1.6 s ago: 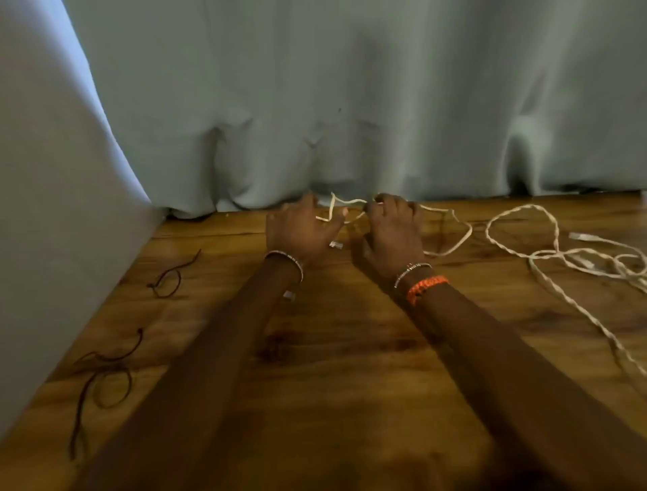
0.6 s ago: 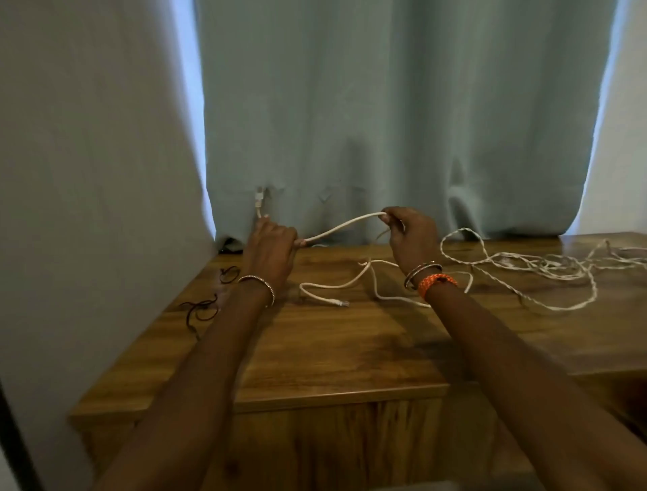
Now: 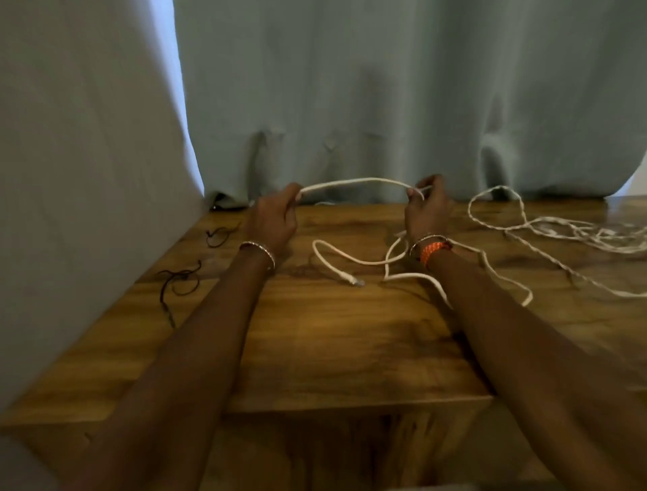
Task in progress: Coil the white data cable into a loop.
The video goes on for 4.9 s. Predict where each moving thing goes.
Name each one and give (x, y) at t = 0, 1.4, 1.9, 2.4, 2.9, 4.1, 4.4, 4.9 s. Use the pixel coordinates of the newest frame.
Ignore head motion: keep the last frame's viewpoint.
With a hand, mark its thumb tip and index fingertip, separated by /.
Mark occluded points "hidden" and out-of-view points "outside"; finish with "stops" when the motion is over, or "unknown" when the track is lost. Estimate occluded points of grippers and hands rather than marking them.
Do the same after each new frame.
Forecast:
white data cable: (379, 181) (326, 208) (329, 171) (329, 157) (308, 200) (344, 230) (325, 178) (350, 153)
left hand: (295, 195)/(297, 200) (306, 164)/(321, 188) (289, 176)/(282, 196) (235, 178)/(241, 187) (241, 205)/(242, 203) (335, 188)/(340, 203) (298, 163)/(294, 177) (220, 169)/(219, 177)
right hand: (411, 191)/(416, 188) (341, 183)/(307, 168) (377, 163)/(370, 175) (381, 157)/(383, 136) (341, 223)/(339, 194) (348, 182)/(367, 193) (407, 173)/(415, 186) (441, 207)/(455, 206)

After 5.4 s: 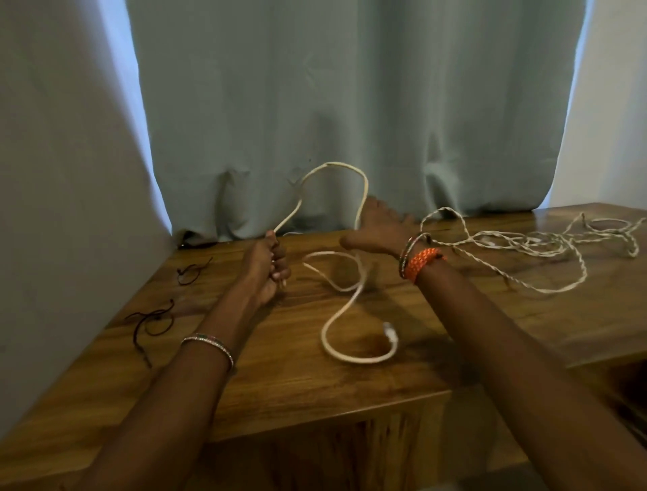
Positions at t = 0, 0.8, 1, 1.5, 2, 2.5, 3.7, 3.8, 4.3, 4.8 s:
white data cable: (359, 208) (309, 212) (309, 191) (329, 271) (331, 278) (288, 231) (311, 236) (315, 236) (325, 240) (277, 228)
left hand: (273, 234)/(275, 243) (258, 204)/(254, 214) (260, 199)/(253, 202) (294, 213)/(304, 220) (318, 224)/(319, 240) (265, 235)/(274, 241) (303, 209)/(296, 224) (307, 208)/(302, 222) (328, 212)/(324, 226) (238, 220)/(236, 226)
right hand: (342, 242)/(367, 203) (368, 217)/(359, 219) (349, 205)/(348, 204) (326, 241)/(327, 232) (317, 244)/(337, 247) (355, 208)/(352, 215) (316, 244)/(322, 243) (321, 237)/(324, 232) (370, 200)/(372, 207) (376, 218)/(377, 228)

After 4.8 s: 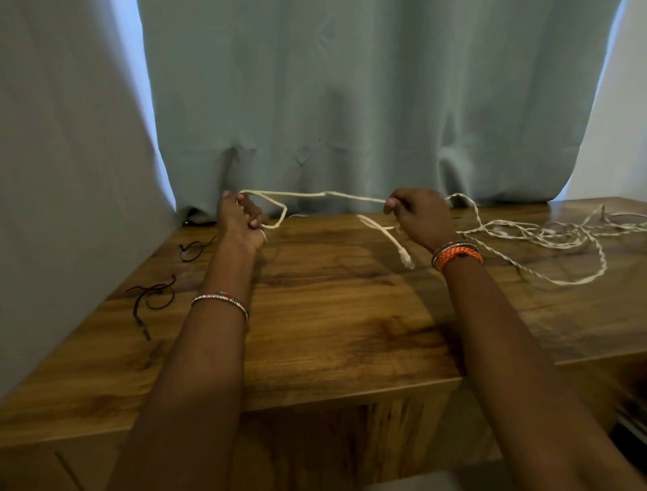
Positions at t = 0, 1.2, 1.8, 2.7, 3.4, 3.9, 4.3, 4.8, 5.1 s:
white data cable: (283, 206) (329, 228) (306, 226) (272, 200) (303, 242) (320, 254) (326, 227) (340, 218) (322, 231)
left hand: (242, 196)/(240, 202) (328, 208)/(320, 231) (295, 203)/(291, 218) (236, 179)/(237, 189) (302, 208)/(304, 220) (321, 203)/(317, 224) (308, 185)/(303, 207) (340, 193)/(358, 202) (308, 195)/(311, 217)
right hand: (386, 200)/(386, 211) (422, 198)/(432, 198) (391, 181)/(391, 168) (355, 199)/(359, 203) (319, 238)/(320, 247) (315, 218)/(334, 208) (321, 202)/(320, 206) (360, 198)/(349, 205) (333, 203)/(328, 211)

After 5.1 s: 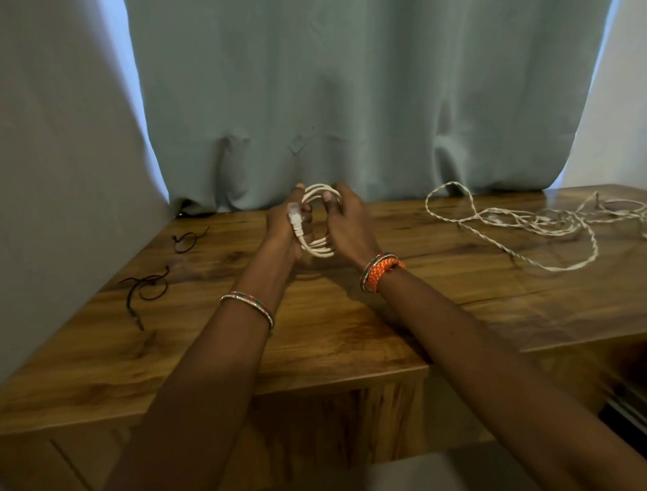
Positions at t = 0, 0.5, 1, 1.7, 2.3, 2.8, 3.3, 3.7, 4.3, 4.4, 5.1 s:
white data cable: (315, 220) (324, 222) (332, 207) (277, 199) (269, 217) (278, 217) (304, 218) (342, 221) (326, 232) (329, 233) (334, 237)
left hand: (300, 184)/(304, 206) (310, 175)/(308, 210) (311, 176)/(312, 194) (239, 176)/(255, 189) (228, 198)/(251, 210) (260, 199)/(264, 200) (298, 195)/(311, 205) (329, 190)/(340, 203) (322, 201)/(335, 206) (322, 200)/(339, 204) (324, 188)/(344, 215)
right hand: (326, 191)/(321, 200) (341, 183)/(333, 208) (360, 175)/(351, 197) (368, 184)/(362, 185) (377, 214)/(373, 204) (351, 225)/(343, 226) (312, 227)/(327, 210) (336, 180)/(363, 179) (316, 188)/(315, 205) (321, 189)/(321, 207) (335, 192)/(339, 218)

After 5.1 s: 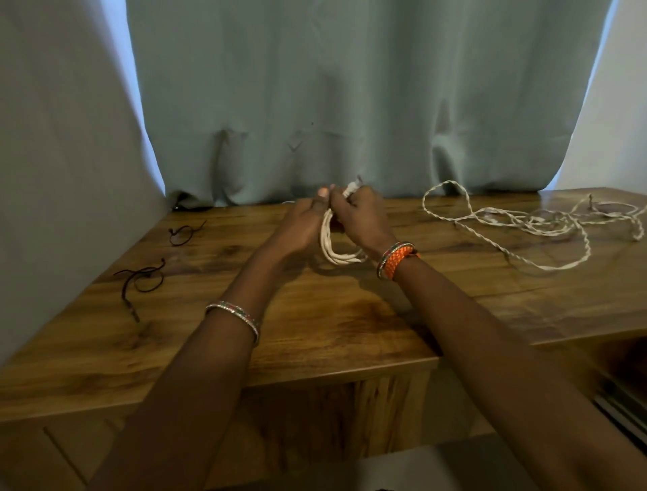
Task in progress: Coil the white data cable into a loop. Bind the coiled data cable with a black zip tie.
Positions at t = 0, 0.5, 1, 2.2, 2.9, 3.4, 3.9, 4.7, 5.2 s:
white data cable: (332, 233) (330, 214) (342, 217) (311, 230) (125, 213) (123, 218) (125, 220) (139, 225) (222, 186)
black zip tie: (145, 270) (145, 270) (145, 270) (145, 270) (145, 270) (148, 257) (169, 255) (214, 224) (245, 203)
left hand: (322, 183)/(341, 210) (304, 172)/(311, 207) (319, 179)/(329, 211) (302, 202)/(312, 213) (87, 189)/(111, 177) (90, 193)/(112, 193) (93, 194)/(117, 190) (114, 195)/(127, 216) (199, 159)/(212, 179)
right hand: (333, 187)/(337, 214) (334, 171)/(328, 204) (369, 173)/(351, 214) (320, 197)/(318, 199) (183, 255)/(175, 257) (162, 259)/(168, 257) (165, 246)/(191, 252) (193, 225)/(189, 222) (255, 207)/(248, 206)

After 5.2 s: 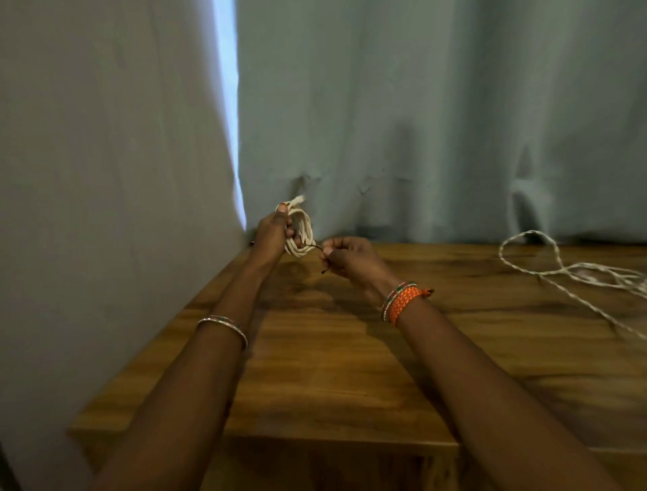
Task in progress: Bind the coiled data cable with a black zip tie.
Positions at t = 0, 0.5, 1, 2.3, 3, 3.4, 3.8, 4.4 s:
white data cable: (298, 230) (316, 252) (327, 249) (341, 249) (365, 247) (360, 249) (367, 244) (361, 248)
black zip tie: (318, 248) (337, 235) (336, 236) hidden hidden hidden hidden hidden
left hand: (281, 206)/(291, 224) (303, 228)/(316, 242) (318, 226)/(330, 243) (323, 231)/(327, 233) (367, 244)/(363, 245) (363, 248)/(354, 233) (357, 235)/(357, 241) (362, 243)/(359, 252)
right hand: (326, 251)/(320, 250) (344, 241)/(338, 239) (343, 238)/(340, 248) (337, 259)/(332, 251) (361, 252)/(356, 254) (350, 257)/(349, 255) (351, 245)/(351, 243) (348, 252)/(343, 251)

